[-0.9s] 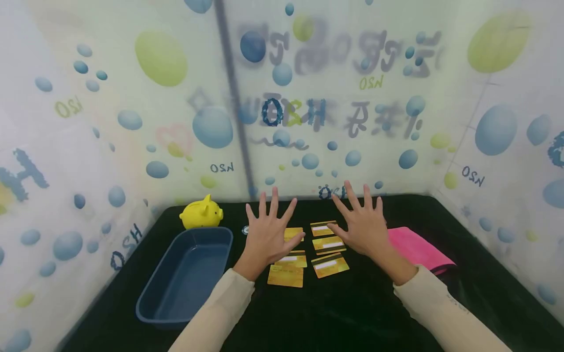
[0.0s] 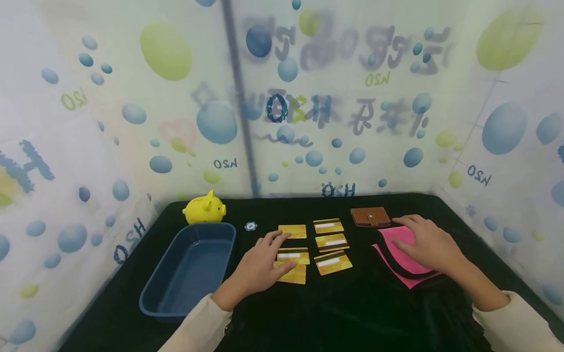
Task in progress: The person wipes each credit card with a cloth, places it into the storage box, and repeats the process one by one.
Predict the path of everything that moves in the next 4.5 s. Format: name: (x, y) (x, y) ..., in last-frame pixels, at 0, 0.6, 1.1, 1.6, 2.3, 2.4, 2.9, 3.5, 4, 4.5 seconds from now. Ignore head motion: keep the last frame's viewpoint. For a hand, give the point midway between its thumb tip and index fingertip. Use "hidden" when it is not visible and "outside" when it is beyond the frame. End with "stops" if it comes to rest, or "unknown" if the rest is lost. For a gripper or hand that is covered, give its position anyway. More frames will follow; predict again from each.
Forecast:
pink cloth with black trim: (405, 253) (405, 253) (405, 253) (409, 251) (405, 250) (404, 249) (399, 242) (377, 238) (358, 238) (347, 239)
gold credit card: (293, 275) (293, 275) (293, 275) (291, 273) (294, 268) (293, 265) (300, 259) (311, 250) (319, 245) (326, 241)
left hand: (289, 249) (283, 268) (276, 270) (275, 276) (283, 261) (284, 259) (292, 250) (304, 242) (314, 239) (320, 238)
right hand: (389, 232) (407, 235) (423, 240) (425, 244) (415, 240) (414, 236) (410, 226) (392, 219) (376, 220) (359, 222)

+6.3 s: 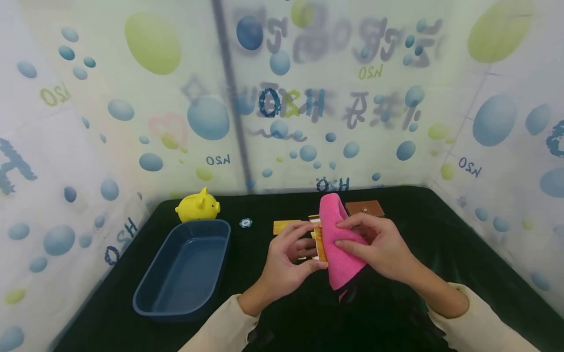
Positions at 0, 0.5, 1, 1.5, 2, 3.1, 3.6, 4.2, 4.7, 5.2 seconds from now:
pink cloth with black trim: (340, 242) (342, 241) (345, 244) (345, 237) (345, 237) (351, 238) (354, 238) (355, 236) (356, 232) (349, 236)
gold credit card: (320, 243) (320, 242) (319, 243) (317, 237) (319, 231) (315, 220) (318, 220) (319, 223) (315, 227) (317, 229)
left hand: (319, 244) (316, 243) (311, 242) (300, 236) (297, 237) (299, 224) (301, 224) (304, 230) stops
right hand: (334, 237) (336, 235) (339, 235) (345, 228) (346, 226) (351, 225) (353, 224) (355, 222) (357, 219) (345, 224)

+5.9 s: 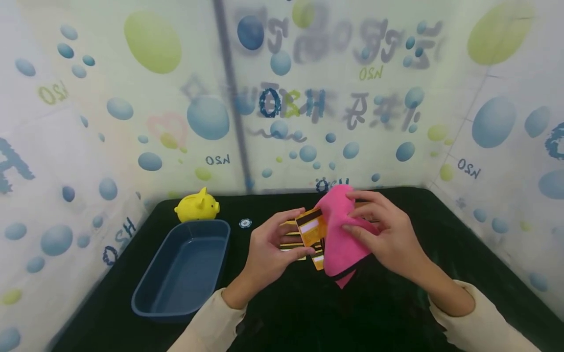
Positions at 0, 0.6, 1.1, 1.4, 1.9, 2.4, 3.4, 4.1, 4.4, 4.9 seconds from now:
pink cloth with black trim: (343, 234) (355, 224) (344, 240) (339, 246) (340, 252) (343, 252) (353, 243) (355, 234) (361, 235) (369, 235)
gold credit card: (312, 227) (312, 221) (316, 230) (316, 237) (318, 246) (318, 246) (320, 240) (281, 224) (258, 222) (222, 229)
left hand: (303, 232) (301, 228) (310, 234) (313, 239) (316, 248) (314, 250) (305, 250) (265, 237) (242, 234) (206, 235)
right hand: (342, 224) (358, 209) (336, 226) (327, 232) (325, 241) (330, 242) (344, 225) (359, 217) (365, 217) (371, 213)

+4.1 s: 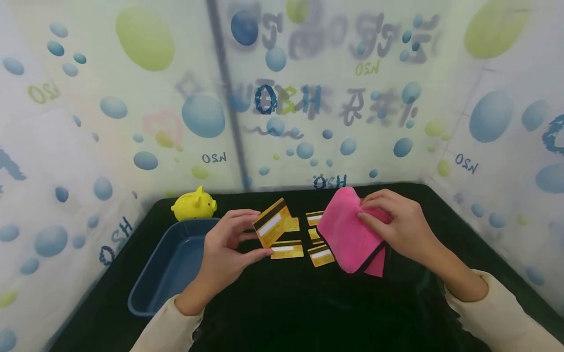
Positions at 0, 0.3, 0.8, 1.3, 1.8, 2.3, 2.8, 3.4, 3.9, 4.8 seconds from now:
pink cloth with black trim: (352, 232) (357, 232) (365, 232) (365, 234) (367, 235) (367, 235) (368, 236) (372, 236) (369, 241) (370, 243)
gold credit card: (273, 223) (251, 221) (215, 228) (194, 227) (195, 267) (182, 287) stops
left hand: (260, 235) (238, 233) (202, 234) (177, 235) (175, 235) (205, 236) (260, 238) (302, 246) (311, 250) (313, 257)
right hand: (355, 214) (362, 214) (367, 210) (365, 210) (368, 211) (369, 211) (371, 211) (375, 211) (372, 216) (373, 218)

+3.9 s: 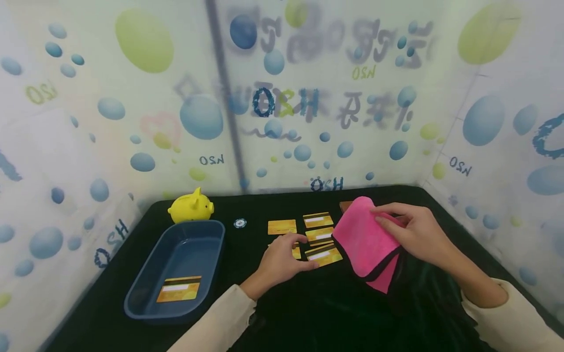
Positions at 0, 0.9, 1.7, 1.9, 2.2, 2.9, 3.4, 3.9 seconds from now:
pink cloth with black trim: (367, 242) (368, 244) (367, 245) (367, 245) (366, 244) (360, 242) (356, 243) (351, 246)
gold credit card: (324, 255) (324, 255) (324, 256) (324, 255) (324, 252) (317, 237) stops
left hand: (308, 252) (310, 258) (308, 262) (309, 261) (309, 255) (307, 236) (311, 234) (314, 237)
right hand: (369, 217) (370, 219) (369, 221) (370, 221) (368, 221) (365, 219) (356, 222) (346, 228)

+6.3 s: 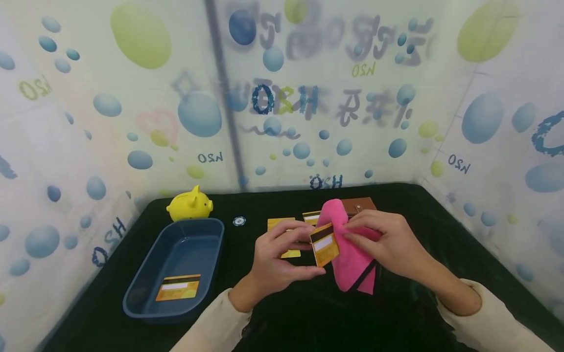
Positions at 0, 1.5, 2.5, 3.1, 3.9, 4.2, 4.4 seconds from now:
pink cloth with black trim: (350, 248) (349, 248) (348, 248) (351, 246) (344, 239) (343, 242) (341, 244)
gold credit card: (324, 244) (323, 233) (319, 225) (322, 224) (312, 226) (316, 228) (316, 230)
left hand: (314, 251) (302, 234) (298, 223) (304, 230) (305, 230) (308, 234) (311, 237)
right hand: (339, 233) (343, 229) (344, 228) (348, 225) (344, 220) (335, 226) (330, 229)

